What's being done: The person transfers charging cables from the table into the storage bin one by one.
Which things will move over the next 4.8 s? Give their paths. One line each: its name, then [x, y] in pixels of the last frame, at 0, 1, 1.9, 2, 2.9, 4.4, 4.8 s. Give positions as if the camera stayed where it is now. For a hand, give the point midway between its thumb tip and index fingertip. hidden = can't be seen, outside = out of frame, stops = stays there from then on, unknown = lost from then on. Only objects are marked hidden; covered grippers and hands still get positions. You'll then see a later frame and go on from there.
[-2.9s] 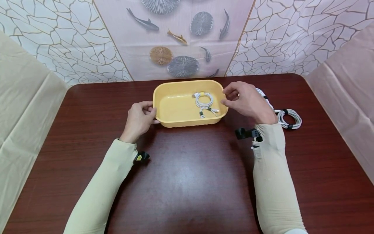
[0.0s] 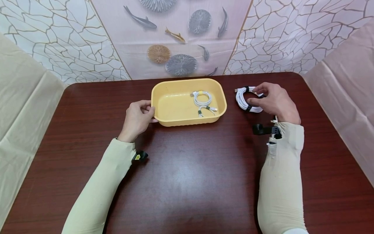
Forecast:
right hand: [253, 96] [260, 97] [266, 101] [267, 101] [270, 106] [264, 105] [258, 105]

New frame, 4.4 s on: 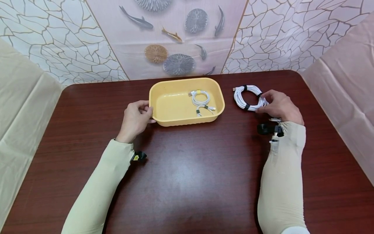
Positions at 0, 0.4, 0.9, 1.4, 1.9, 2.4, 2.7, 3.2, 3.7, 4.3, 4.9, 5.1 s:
large coiled white cable with black straps: [249, 98] [249, 98] [249, 98] [249, 98] [248, 97] [249, 97] [249, 97] [249, 96] [249, 95] [249, 93] [249, 89] [249, 88]
right hand: [262, 104] [256, 104] [251, 104] [245, 106] [243, 106] [244, 105] [244, 105] [244, 104] [245, 103] [245, 101] [246, 99] [246, 98]

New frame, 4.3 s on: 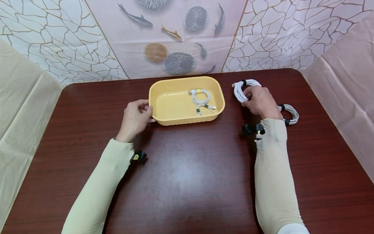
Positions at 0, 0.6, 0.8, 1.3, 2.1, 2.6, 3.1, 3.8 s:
large coiled white cable with black straps: [249, 92] [249, 88] [250, 87] [249, 85] [246, 84] [246, 84] [245, 82] [243, 81]
right hand: [245, 100] [246, 98] [247, 97] [246, 96] [243, 95] [243, 95] [242, 94] [240, 93]

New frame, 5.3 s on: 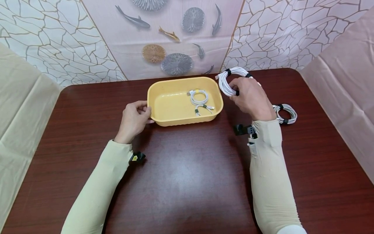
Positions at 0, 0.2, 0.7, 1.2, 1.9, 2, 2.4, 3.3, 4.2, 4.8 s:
large coiled white cable with black straps: [236, 82] [233, 82] [231, 82] [229, 82] [226, 83] [225, 83] [222, 84] [218, 84] [212, 86] [206, 87]
right hand: [234, 94] [231, 95] [230, 96] [228, 96] [225, 97] [225, 97] [222, 97] [220, 100] [214, 101] [212, 102]

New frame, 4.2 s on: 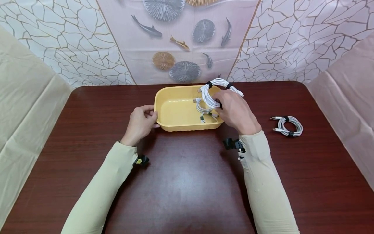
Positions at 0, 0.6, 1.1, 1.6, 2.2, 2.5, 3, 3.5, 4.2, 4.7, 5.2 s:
large coiled white cable with black straps: [219, 94] [213, 95] [209, 96] [206, 96] [201, 97] [197, 99] [193, 100] [190, 102] [185, 105] [182, 107] [180, 108]
right hand: [220, 108] [218, 109] [215, 110] [211, 111] [207, 111] [203, 111] [200, 113] [196, 114] [194, 117] stops

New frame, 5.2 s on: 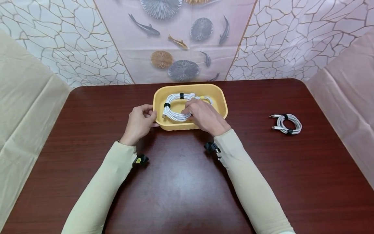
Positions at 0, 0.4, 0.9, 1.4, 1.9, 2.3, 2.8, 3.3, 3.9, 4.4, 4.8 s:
right hand: [193, 119] [193, 119] [193, 119] [193, 119] [191, 119] [189, 118] [189, 118] [190, 119] [192, 118] [186, 117] [186, 114]

